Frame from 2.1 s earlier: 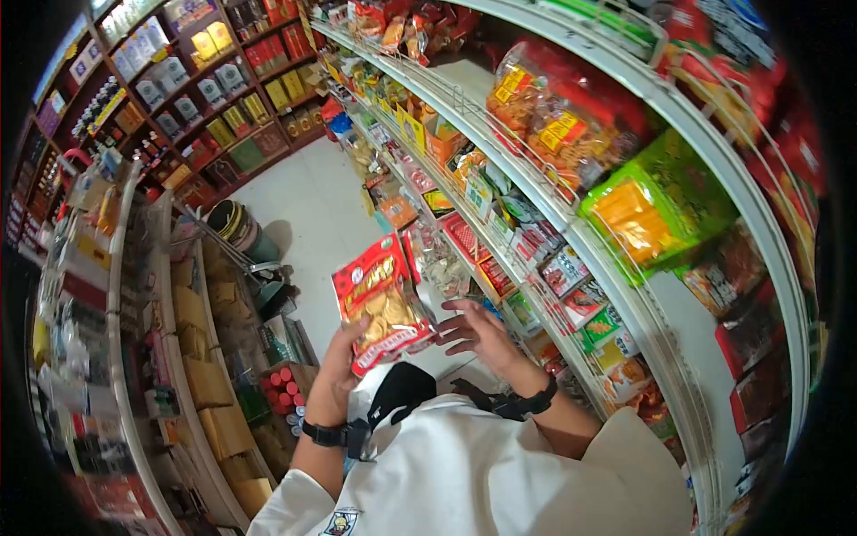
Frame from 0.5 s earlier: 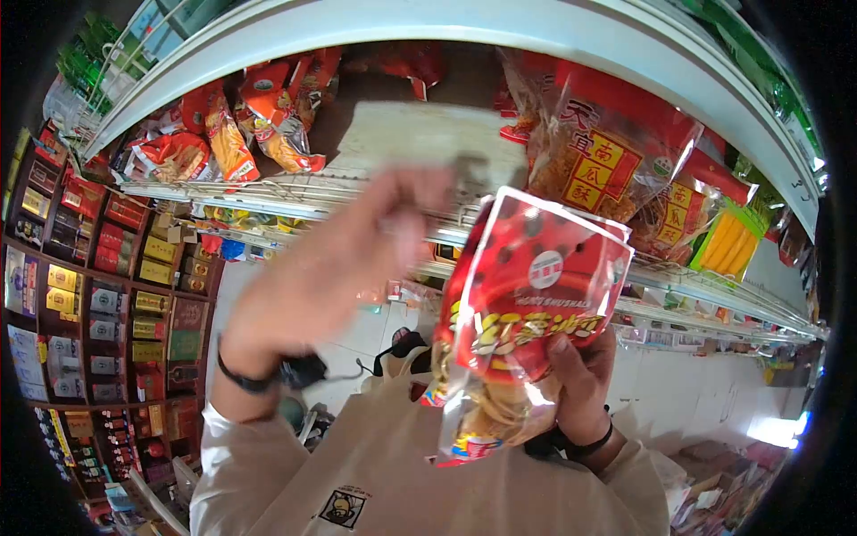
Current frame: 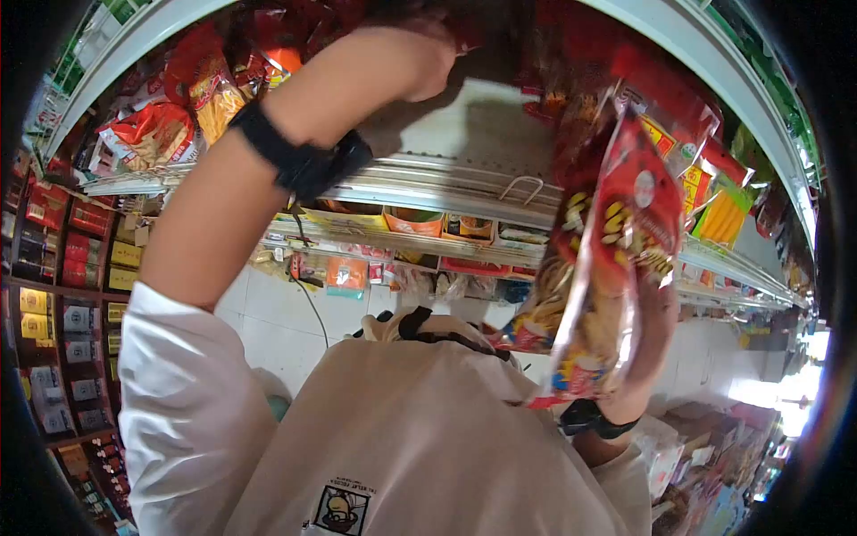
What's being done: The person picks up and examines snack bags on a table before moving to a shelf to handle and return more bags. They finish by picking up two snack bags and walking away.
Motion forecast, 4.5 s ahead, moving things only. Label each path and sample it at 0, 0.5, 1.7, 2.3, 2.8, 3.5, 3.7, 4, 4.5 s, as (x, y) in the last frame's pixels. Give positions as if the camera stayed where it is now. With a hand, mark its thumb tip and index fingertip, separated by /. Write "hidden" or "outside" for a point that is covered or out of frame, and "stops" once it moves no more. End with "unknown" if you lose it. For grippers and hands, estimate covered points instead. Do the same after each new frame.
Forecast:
red sweet potato snack bags: (605, 261) (581, 172) (442, 28) (484, 37) (510, 48) (502, 42) (503, 40) (504, 36) (507, 30)
orange-red fry snack bag: (339, 135) (180, 310) (166, 336) (198, 342) (197, 341) (203, 345) (193, 339) (160, 332) (170, 311)
left hand: (417, 60)/(418, 35) (172, 271)/(154, 232) (155, 315)/(157, 310) (196, 325)/(185, 323) (189, 335)/(185, 325) (193, 334)/(184, 327) (193, 331)/(180, 320) (174, 313)/(159, 305) (210, 262)/(184, 272)
right hand: (650, 275)/(641, 243) (636, 146)/(610, 137) (438, 23)/outside (463, 23)/(467, 9) (489, 18)/(494, 5) (487, 16)/(493, 2) (456, 18)/(462, 3) (365, 57)/(371, 44) (250, 283)/(267, 227)

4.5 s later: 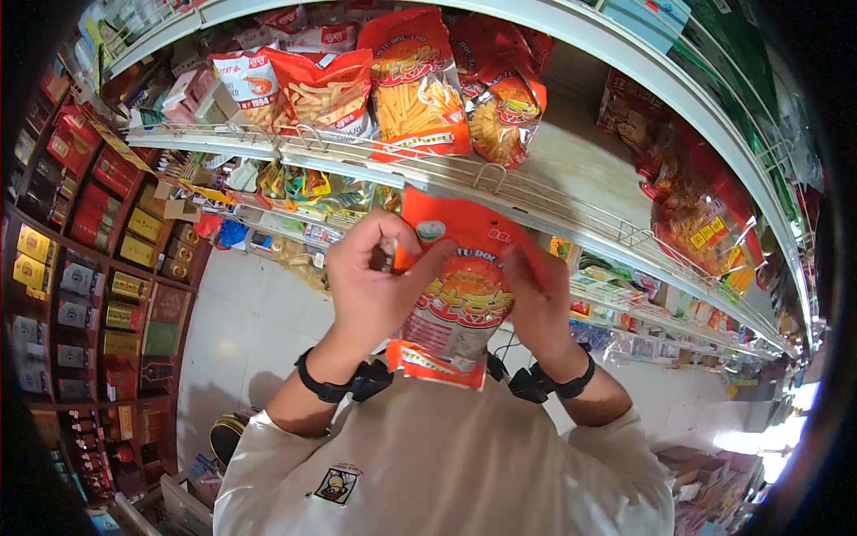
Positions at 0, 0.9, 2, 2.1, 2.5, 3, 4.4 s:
orange-red fry snack bag: (455, 288) (400, 407) (303, 320) (305, 315) (286, 338) (259, 347) (347, 396)
orange-red fry snack bag: (506, 114) (506, 114) (506, 114) (506, 114) (498, 117) (394, 270) (454, 216)
left hand: (443, 247)/(411, 251) (384, 399)/(396, 390) (278, 349)/(274, 336) (276, 333)/(272, 318) (264, 338)/(267, 328) (249, 357)/(249, 340) (335, 417)/(336, 415)
right hand: (485, 276)/(492, 227) (458, 337)/(458, 292) (391, 328)/(385, 329) (373, 340)/(367, 340) (528, 96)/(556, 79) (388, 305)/(406, 293) (461, 302)/(465, 277)

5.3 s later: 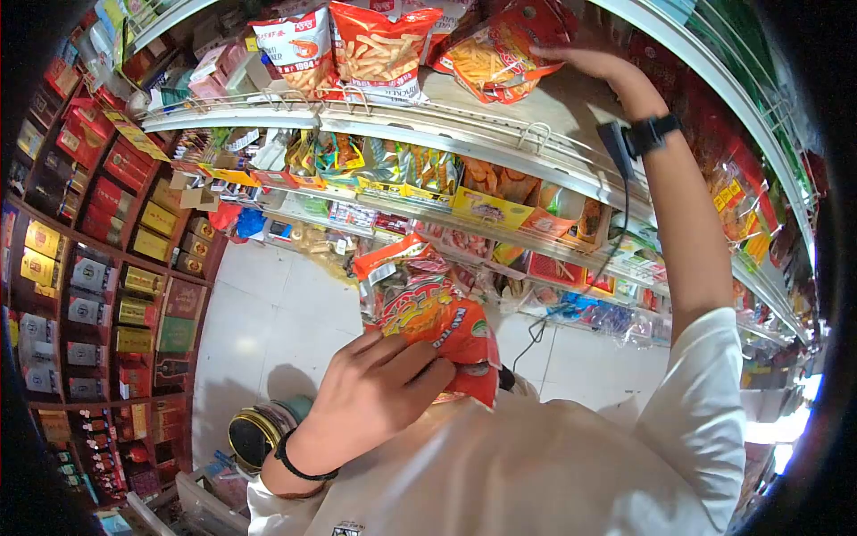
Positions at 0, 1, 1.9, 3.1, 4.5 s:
orange-red fry snack bag: (422, 315) (324, 279) (345, 281) (619, 397) (758, 394)
orange-red fry snack bag: (442, 328) (319, 291) (348, 294) (629, 412) (761, 401)
orange-red bags of potato sticks: (506, 56) (529, 68) (529, 58) (638, 427) (706, 462)
left hand: (427, 391)/(431, 373) (330, 344)/(330, 328) (351, 345)/(349, 324) (622, 388)/(632, 380) (763, 390)/(763, 384)
right hand: (531, 53)/(540, 35) (550, 39)/(554, 18) (563, 12)/outside (692, 480)/(696, 474) (737, 472)/(735, 473)

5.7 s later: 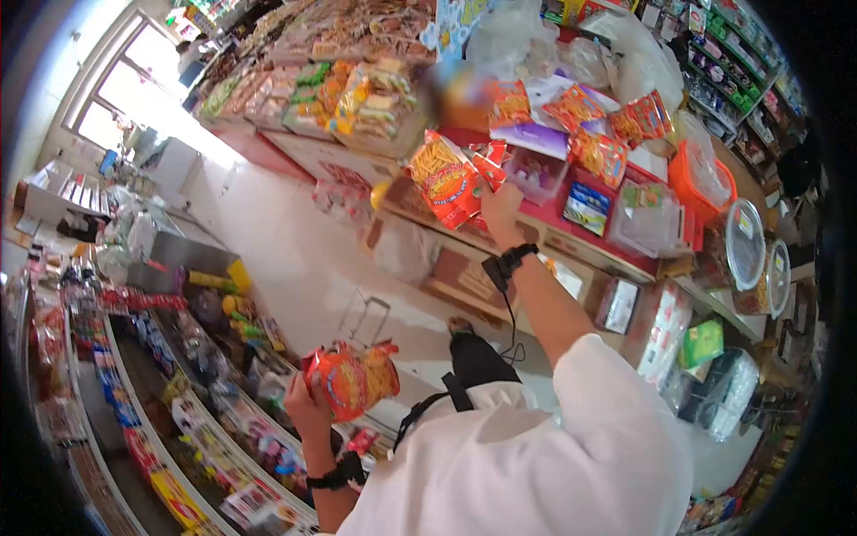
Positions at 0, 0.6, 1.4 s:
orange-red fry snack bag: (348, 379) (335, 165) (454, 130)
orange-red fry snack bag: (355, 382) (338, 170) (459, 140)
orange-red bags of potato sticks: (451, 177) (479, 176) (479, 176)
left hand: (317, 374)/(311, 379) (322, 158)/(321, 153) (443, 147)/(443, 124)
right hand: (479, 180)/(491, 188) (457, 190)/(470, 181) (423, 449)/(419, 449)

